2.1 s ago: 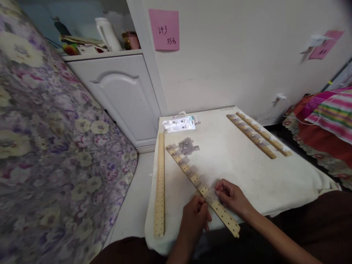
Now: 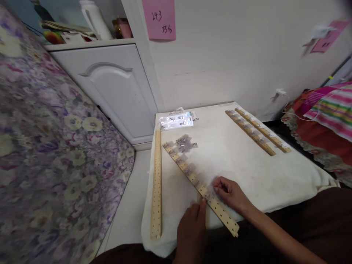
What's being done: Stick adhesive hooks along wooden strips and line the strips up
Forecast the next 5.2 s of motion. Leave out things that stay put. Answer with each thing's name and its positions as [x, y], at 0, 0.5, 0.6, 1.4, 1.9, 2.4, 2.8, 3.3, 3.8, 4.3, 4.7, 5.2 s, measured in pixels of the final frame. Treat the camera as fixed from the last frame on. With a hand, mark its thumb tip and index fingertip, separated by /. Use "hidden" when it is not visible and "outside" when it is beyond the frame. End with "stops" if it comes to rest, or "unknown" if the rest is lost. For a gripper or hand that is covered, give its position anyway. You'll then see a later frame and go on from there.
clear adhesive hook: hidden hidden hidden hidden hidden [192, 146] [192, 145] [222, 164] [242, 199] [244, 204] [238, 217] [230, 220]
left hand: [197, 220]/[205, 200] [198, 220]/[204, 201] [198, 219]/[205, 200] [199, 216]/[206, 200] [198, 215]/[204, 199] [196, 210]/[200, 200] [194, 206]/[200, 202] [203, 210]/[204, 207] [242, 208]/[236, 190] [243, 216]/[231, 206] [239, 218]/[225, 209] [233, 223]/[223, 221]
right hand: [216, 188]/[216, 190] [215, 188]/[214, 188] [214, 188]/[214, 189] [212, 193]/[211, 188] [213, 192]/[210, 186] [204, 151]/[203, 151] [197, 144]/[196, 145] [227, 163]/[229, 167] [246, 200]/[251, 203] [248, 195]/[245, 197] [243, 222]/[240, 216] [237, 221]/[229, 210]

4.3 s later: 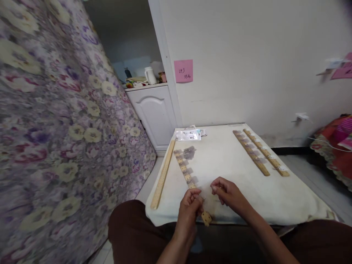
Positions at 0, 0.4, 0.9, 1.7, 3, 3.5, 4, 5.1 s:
clear adhesive hook: [206, 191] [199, 196] [197, 201] [202, 205] stops
left hand: [203, 197]/[201, 193] [199, 196]/[196, 194] [198, 203]/[195, 203] [192, 214]/[198, 212] [197, 218]/[199, 216] [200, 211]/[204, 219] [202, 209]/[204, 218] [200, 208]/[206, 218]
right hand: [212, 188]/[213, 190] [203, 202]/[205, 201] [204, 205]/[202, 199] [208, 203]/[207, 202] [209, 205]/[207, 202] [210, 205]/[207, 203] [210, 205]/[207, 202] [207, 202]/[208, 201]

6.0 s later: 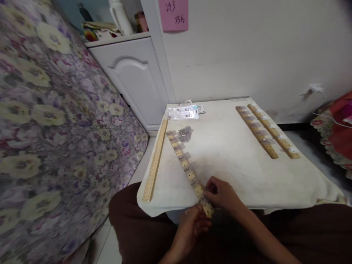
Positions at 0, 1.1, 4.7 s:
perforated wooden strip with hooks: [188, 169] [185, 172] [240, 131]
clear adhesive hook: [196, 182] [193, 184] [246, 139]
clear adhesive hook: [204, 200] [202, 201] [252, 150]
left hand: [201, 203]/[205, 210] [194, 218]/[196, 218] [189, 179]/[190, 179]
right hand: [209, 194]/[208, 191] [209, 215]/[206, 215] [253, 159]/[254, 158]

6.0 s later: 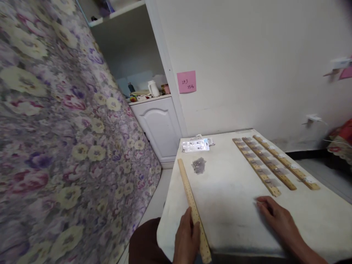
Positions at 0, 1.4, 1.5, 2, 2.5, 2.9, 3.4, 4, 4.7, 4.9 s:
perforated wooden strip: [191, 202] [202, 195] [199, 191] [193, 181] [190, 179] [190, 179] [188, 177] stops
clear adhesive hook: hidden hidden hidden [197, 164] [193, 166] [188, 167] [184, 170] stops
left hand: [198, 222]/[192, 209] [182, 175]/[185, 170] [182, 174]/[185, 171] [183, 175]/[184, 170] [182, 173]/[185, 172] stops
right hand: [256, 204]/[255, 202] [223, 197]/[223, 200] [216, 184]/[217, 188] [201, 168]/[202, 168] [198, 165]/[199, 167] [193, 169]/[194, 166] [190, 170]/[190, 169] stops

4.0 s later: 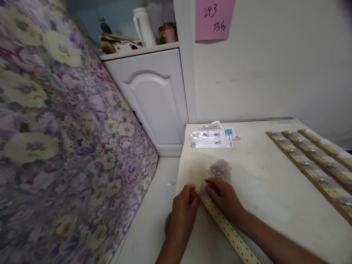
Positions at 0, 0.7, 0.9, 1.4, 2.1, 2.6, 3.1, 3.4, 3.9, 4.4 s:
perforated wooden strip: [227, 227] [229, 227] [229, 227] [231, 228] [231, 229] [230, 231] [237, 243] stops
clear adhesive hook: hidden hidden hidden hidden hidden hidden [217, 175] [217, 177] [215, 189] [214, 198]
left hand: [196, 198]/[199, 191] [198, 195]/[198, 191] [199, 194]/[199, 192] [200, 192]/[198, 192] [197, 193]/[195, 190] [197, 192]/[196, 191] [191, 190]/[191, 187] [200, 194]/[200, 194] [211, 201]/[209, 190] [211, 207]/[210, 202]
right hand: [210, 188]/[206, 182] [209, 189]/[206, 183] [209, 188]/[206, 183] [209, 188]/[206, 184] [207, 188]/[204, 191] [211, 187]/[208, 190] [223, 180]/[219, 174] [223, 177]/[221, 178] [223, 188]/[221, 190] [225, 197]/[222, 193]

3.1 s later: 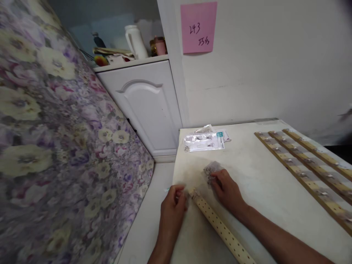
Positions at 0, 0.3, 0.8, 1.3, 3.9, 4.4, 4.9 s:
clear adhesive hook: [210, 177] [209, 178] [206, 190] [206, 198] [209, 208] stops
left hand: [185, 193]/[185, 190] [193, 196]/[193, 196] [203, 202]/[202, 191] [203, 207]/[202, 203] [203, 245]/[210, 221] [204, 246]/[211, 221] unknown
right hand: [215, 181]/[211, 175] [215, 178]/[213, 179] [214, 188]/[212, 190] [216, 197]/[213, 193] [217, 206]/[213, 203] stops

